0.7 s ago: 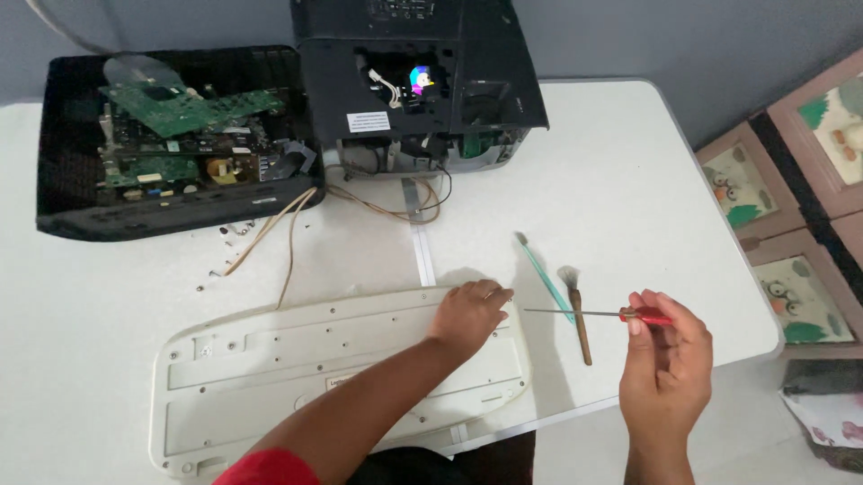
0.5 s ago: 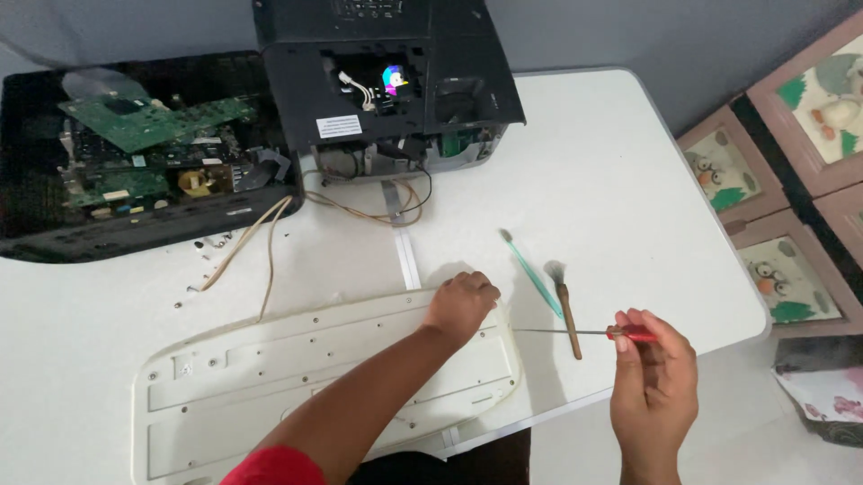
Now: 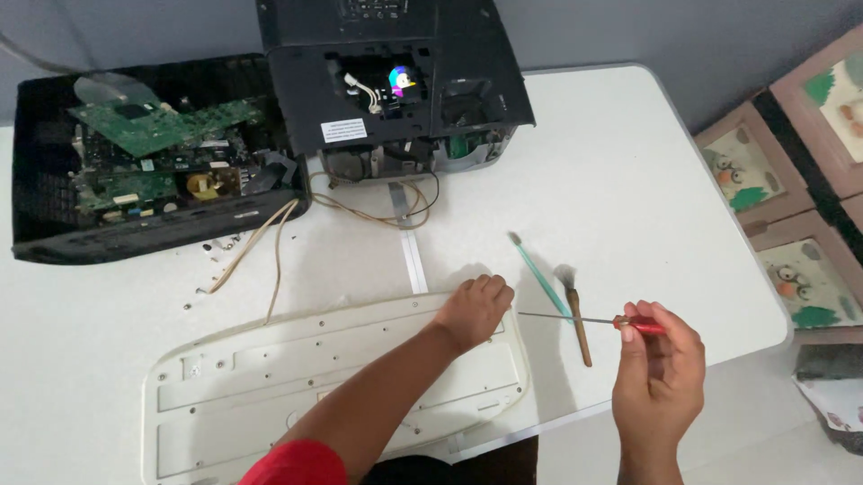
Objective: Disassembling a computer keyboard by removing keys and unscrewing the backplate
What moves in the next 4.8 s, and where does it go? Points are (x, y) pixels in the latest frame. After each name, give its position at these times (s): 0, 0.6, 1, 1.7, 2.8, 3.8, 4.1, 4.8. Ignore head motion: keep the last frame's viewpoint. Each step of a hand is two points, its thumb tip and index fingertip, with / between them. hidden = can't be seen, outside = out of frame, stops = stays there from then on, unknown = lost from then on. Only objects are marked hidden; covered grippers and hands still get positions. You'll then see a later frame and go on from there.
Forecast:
red-handled screwdriver: (616, 322) (591, 342) (586, 353) (567, 343) (559, 336) (543, 331) (535, 331) (534, 336)
left hand: (507, 303)/(501, 299) (254, 346)/(252, 344) (205, 287)/(197, 290) (395, 390)/(399, 368) (473, 428)/(482, 387) (467, 419)/(472, 386) stops
right hand: (632, 332)/(654, 311) (609, 347)/(632, 327) (605, 356)/(629, 334) (582, 352)/(599, 325) (574, 345)/(590, 318) (557, 335)/(583, 318) (558, 334)/(562, 310) (557, 339)/(556, 310)

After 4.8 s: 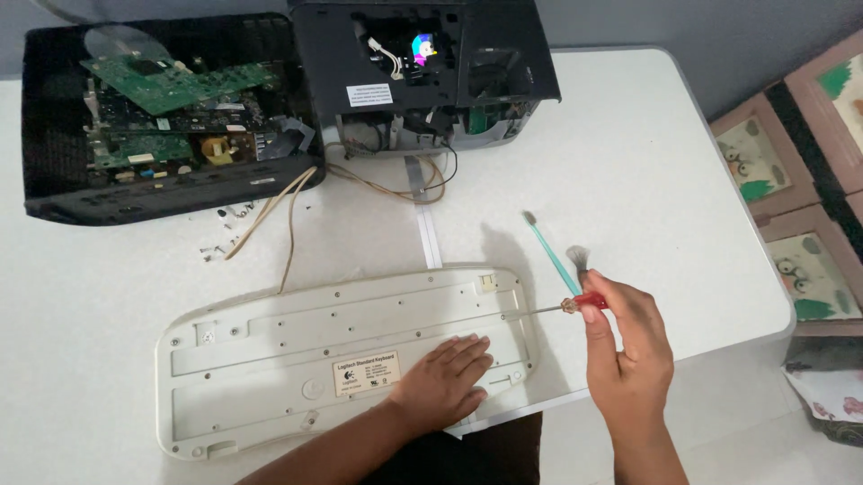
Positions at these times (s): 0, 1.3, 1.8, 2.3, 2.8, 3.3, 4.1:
red-handled screwdriver: (566, 306) (567, 314) (576, 308) (600, 312) (597, 312) stops
left hand: (484, 393)/(489, 359) (483, 392)/(489, 359) (483, 393)/(489, 359) (485, 360)/(492, 333) (498, 320)/(499, 314) (496, 318)/(497, 318) (501, 311)/(495, 313)
right hand: (591, 309)/(591, 280) (571, 314)/(594, 302) (584, 311)/(596, 295) (617, 317)/(633, 299) (610, 318)/(622, 301) (609, 316)/(621, 301) (605, 327)/(635, 291)

